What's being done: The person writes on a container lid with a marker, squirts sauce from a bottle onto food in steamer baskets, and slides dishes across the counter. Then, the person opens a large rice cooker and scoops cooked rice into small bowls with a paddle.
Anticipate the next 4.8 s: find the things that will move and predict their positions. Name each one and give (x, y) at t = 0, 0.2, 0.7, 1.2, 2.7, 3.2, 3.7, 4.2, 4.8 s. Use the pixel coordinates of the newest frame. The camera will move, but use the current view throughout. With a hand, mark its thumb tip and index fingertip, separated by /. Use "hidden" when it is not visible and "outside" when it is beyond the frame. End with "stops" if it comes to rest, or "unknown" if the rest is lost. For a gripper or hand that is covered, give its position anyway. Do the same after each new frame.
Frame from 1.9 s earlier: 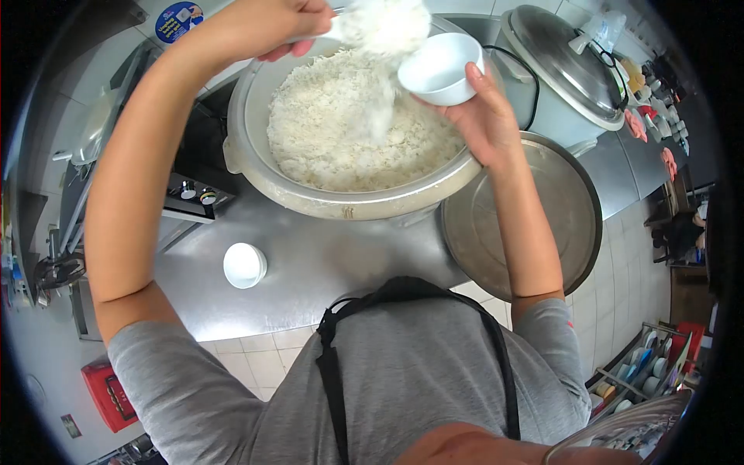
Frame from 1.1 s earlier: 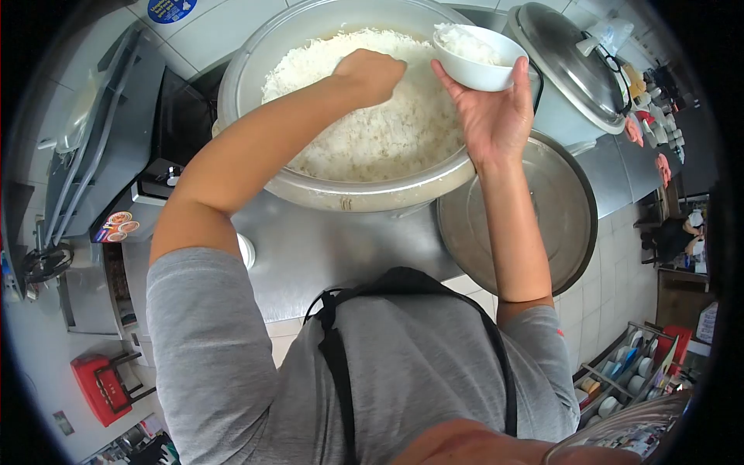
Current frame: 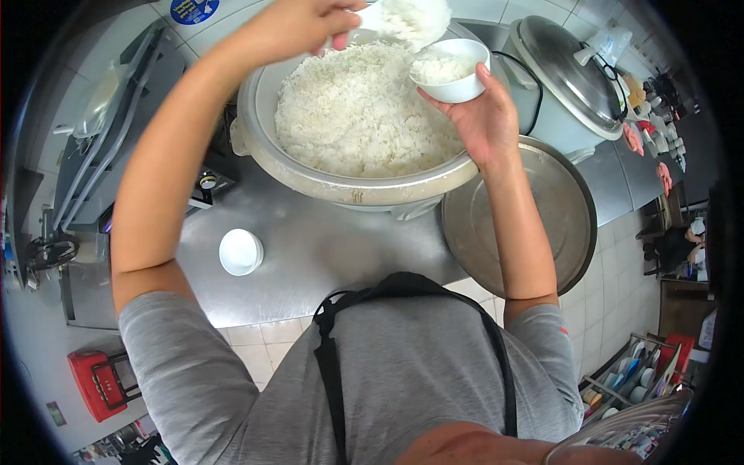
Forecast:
white plastic rice paddle: (389, 17) (444, 56) (371, 45) (390, 87) (439, 52) (421, 35) (442, 54) (440, 59) (419, 85)
small white bowl: (451, 71) (457, 77) (465, 71) (464, 72) (460, 77) (459, 72) (457, 76) (461, 75) (475, 72)
left hand: (346, 31)/(360, 26) (385, 78)/(419, 52) (350, 44)/(353, 37) (372, 91)/(370, 97) (391, 103)/(431, 67) (370, 73)/(409, 43) (374, 83)/(428, 62) (385, 98)/(428, 72) (365, 132)/(402, 97)
right hand: (482, 63)/(458, 52) (481, 61)/(459, 55) (496, 63)/(469, 50) (495, 63)/(471, 50) (491, 58)/(456, 52) (502, 58)/(461, 46) (506, 57)/(455, 46) (507, 59)/(462, 48) (513, 65)/(475, 51)

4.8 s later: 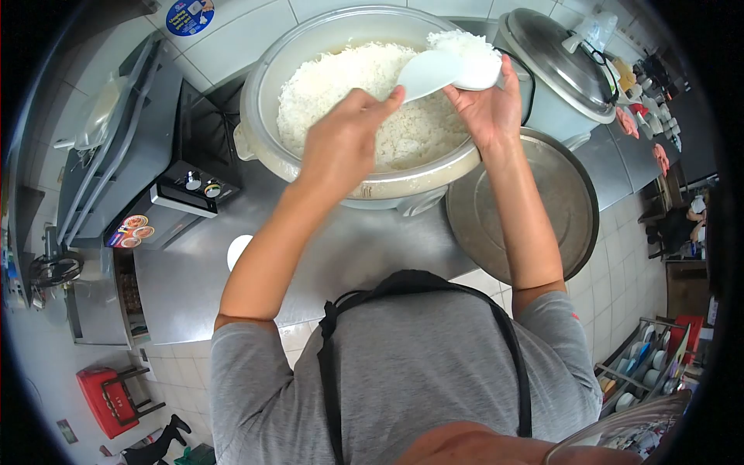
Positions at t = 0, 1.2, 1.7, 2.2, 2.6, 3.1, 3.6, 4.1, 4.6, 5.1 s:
white plastic rice paddle: (418, 79) (382, 36) (347, 51) (376, 100) (383, 128) (338, 145) (376, 44) (409, 70) (341, 62) (260, 154)
small white bowl: (470, 65) (427, 74) (441, 68) (441, 69) (439, 71) (437, 71) (435, 70) (440, 76) (428, 71) (427, 72)
left hand: (370, 127)/(403, 91) (354, 71)/(365, 50) (315, 60)/(324, 50) (344, 101)/(349, 103) (361, 124)/(361, 124) (316, 135)/(317, 132) (344, 75)/(357, 45) (377, 121)/(399, 85) (293, 98)/(314, 70) (212, 168)/(238, 156)
right hand: (506, 56)/(468, 46) (469, 62)/(426, 51) (478, 59)/(440, 46) (483, 51)/(442, 43) (477, 53)/(441, 42) (468, 58)/(437, 47) (457, 65)/(443, 48) (450, 68)/(445, 49) (456, 70)/(441, 45) (456, 70)/(435, 52)

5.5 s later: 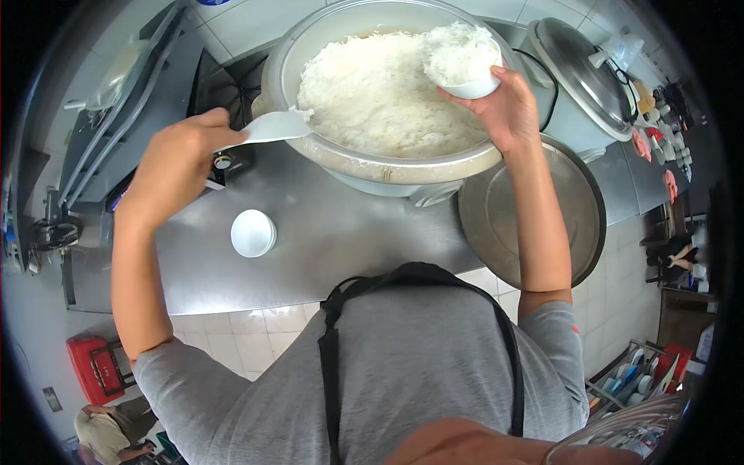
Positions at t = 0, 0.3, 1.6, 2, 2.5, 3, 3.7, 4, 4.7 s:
white plastic rice paddle: (269, 128) (342, 17) (432, 52) (423, 29) (431, 44) (432, 47) (431, 38) (418, 35) (402, 22)
small white bowl: (464, 64) (459, 65) (464, 70) (459, 68) (458, 72) (459, 73) (453, 72) (451, 72) (457, 78)
left hand: (199, 151)/(236, 129) (303, 59)/(317, 31) (401, 88)/(416, 63) (385, 68)/(398, 42) (368, 64)/(405, 49) (372, 70)/(408, 54) (368, 55)/(404, 42) (366, 56)/(395, 43) (379, 58)/(381, 35)
right hand: (496, 65)/(472, 47) (501, 72)/(466, 44) (507, 67)/(459, 47) (508, 73)/(457, 48) (497, 65)/(454, 48) (499, 57)/(451, 47) (491, 57)/(450, 47) (494, 64)/(450, 51) (510, 85)/(465, 52)

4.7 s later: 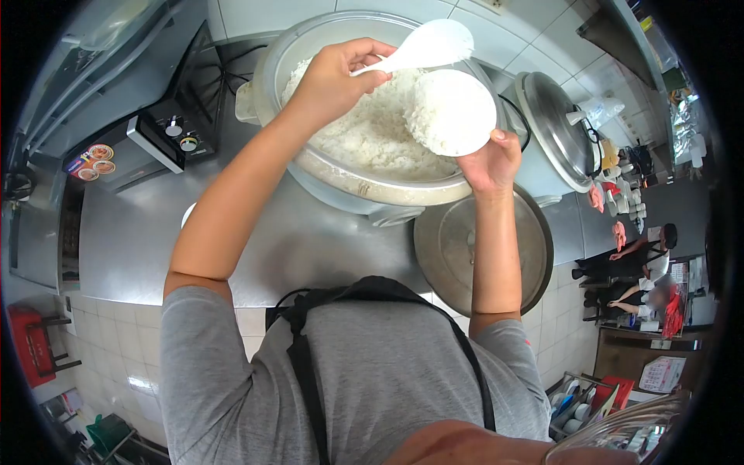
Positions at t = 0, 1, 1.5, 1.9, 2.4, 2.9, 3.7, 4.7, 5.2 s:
white plastic rice paddle: (421, 49) (434, 81) (453, 79) (455, 85) (480, 116) (335, 127) (177, 255) (198, 263) (176, 245)
small white bowl: (451, 113) (472, 108) (478, 110) (482, 115) (477, 133) (381, 216) (245, 281) (257, 265) (258, 275)
left hand: (389, 76)/(396, 56) (408, 103)/(422, 76) (420, 123)/(435, 96) (424, 136)/(439, 105) (412, 135)/(435, 112) (253, 195)/(276, 160) (202, 281)/(203, 262) (217, 278)/(216, 266) (197, 269)/(193, 256)
right hand: (499, 129)/(463, 91) (518, 136)/(483, 84) (495, 142)/(498, 96) (463, 145)/(518, 97) (450, 170)/(510, 106) (371, 282)/(436, 108) (256, 316)/(250, 235) (271, 286)/(272, 229) (286, 268)/(287, 225)

